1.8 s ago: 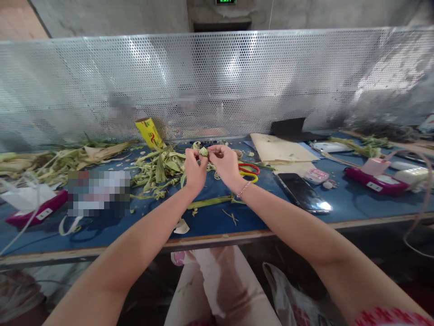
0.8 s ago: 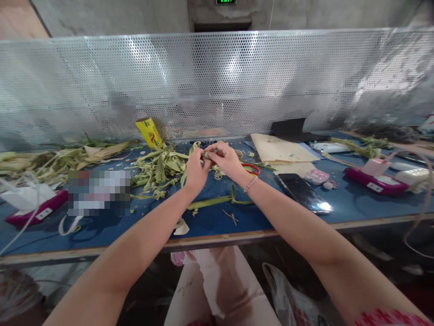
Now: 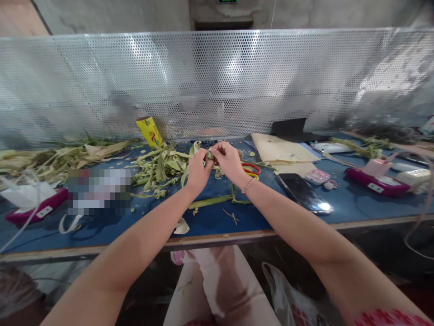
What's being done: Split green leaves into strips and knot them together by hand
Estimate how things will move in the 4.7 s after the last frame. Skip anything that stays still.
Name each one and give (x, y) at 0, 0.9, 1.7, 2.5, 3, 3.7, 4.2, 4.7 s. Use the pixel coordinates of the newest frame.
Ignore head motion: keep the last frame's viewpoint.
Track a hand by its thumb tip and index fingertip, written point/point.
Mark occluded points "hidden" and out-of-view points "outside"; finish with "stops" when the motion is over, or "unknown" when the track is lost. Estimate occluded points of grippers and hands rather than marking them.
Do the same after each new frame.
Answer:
left hand: (208, 160)/(207, 162) (202, 155)/(199, 159) (202, 157)/(201, 159) (203, 158)/(204, 159) (202, 158)/(201, 161) (205, 162)/(206, 164) (199, 158)/(195, 162) unknown
right hand: (211, 149)/(213, 153) (211, 156)/(205, 152) (207, 151)/(206, 153) (208, 156)/(210, 158) (211, 149)/(210, 151) (211, 149)/(211, 155) (203, 157)/(206, 152) (204, 158)/(205, 150)

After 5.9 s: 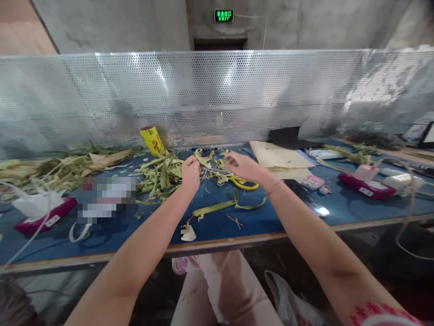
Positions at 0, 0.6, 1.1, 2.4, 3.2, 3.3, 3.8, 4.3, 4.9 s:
knotted green leaf strip: (202, 162) (203, 157) (202, 157) (203, 157) (203, 156) (203, 156) (204, 157) (210, 159) (215, 160)
left hand: (201, 164)/(197, 167) (199, 160)/(196, 163) (204, 151)/(198, 159) (206, 153)/(199, 158) (206, 152)/(199, 157) (207, 152)/(199, 157) (206, 153)/(199, 157) (213, 160)/(209, 158) (216, 161)/(214, 159)
right hand: (226, 167)/(229, 163) (283, 190)/(298, 185) unknown

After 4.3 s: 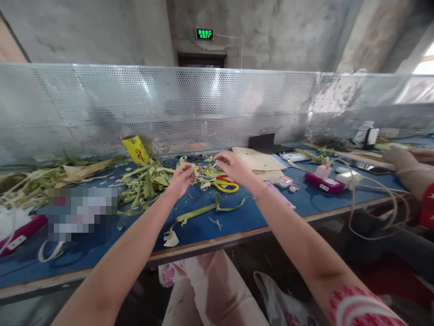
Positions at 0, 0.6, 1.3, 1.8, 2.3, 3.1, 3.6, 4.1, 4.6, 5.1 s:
right hand: (219, 162)/(214, 162) (201, 169)/(196, 168) (201, 169)/(200, 167) (206, 167)/(199, 166) (204, 170)/(195, 169) (203, 170)/(196, 169) (200, 170)/(204, 177) (198, 170)/(201, 177) (195, 173)/(197, 179) (200, 168)/(201, 174)

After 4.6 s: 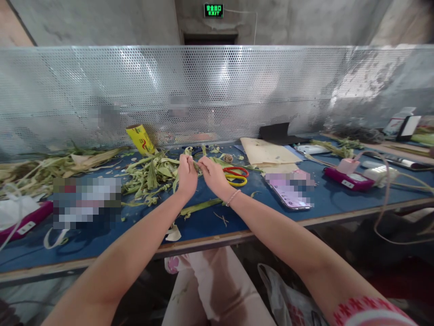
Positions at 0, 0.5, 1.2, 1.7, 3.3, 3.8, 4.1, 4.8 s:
left hand: (192, 157)/(191, 163) (199, 157)/(196, 163) (193, 154)/(191, 161) (198, 156)/(196, 165) (201, 157)/(196, 166) (199, 153)/(194, 164) (196, 152)/(192, 164) (196, 156)/(195, 165)

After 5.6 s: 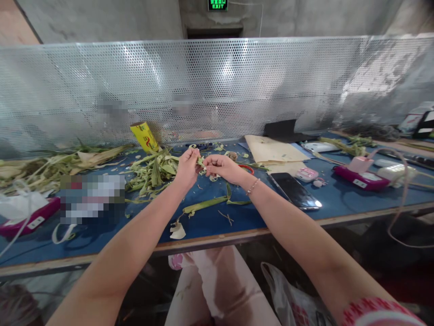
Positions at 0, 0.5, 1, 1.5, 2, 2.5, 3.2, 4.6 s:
knotted green leaf strip: (201, 163) (203, 167) (203, 167) (203, 167) (203, 166) (207, 157) stops
left hand: (200, 148)/(196, 158) (206, 154)/(203, 162) (209, 155)/(202, 163) (209, 156)/(203, 164) (207, 152)/(202, 161) (203, 157)/(203, 159) (211, 158)/(208, 160) (212, 156)/(209, 159)
right hand: (205, 168)/(205, 168) (205, 168)/(209, 169) (206, 167)/(210, 172) (208, 168)/(210, 175) (207, 166)/(210, 172) (214, 158)/(213, 163) (211, 160)/(213, 167) (210, 160)/(221, 167)

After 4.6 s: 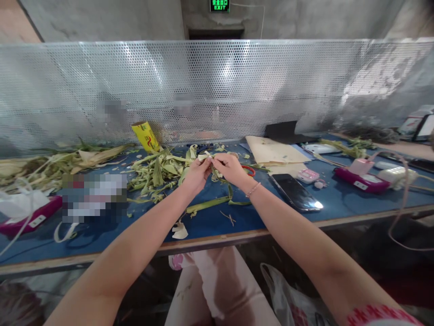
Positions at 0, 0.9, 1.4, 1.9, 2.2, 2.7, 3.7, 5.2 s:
left hand: (214, 156)/(211, 160) (209, 154)/(209, 160) (212, 156)/(208, 159) (214, 163)/(211, 163) (208, 157)/(205, 159) (205, 155)/(202, 164) (201, 158)/(200, 163) (211, 155)/(206, 162)
right hand: (212, 160)/(223, 167) (217, 159)/(217, 154) (212, 162)/(215, 164) (217, 162)/(219, 167) (215, 161)/(220, 166) (212, 162)/(215, 170) (211, 164)/(216, 170) (214, 159)/(212, 164)

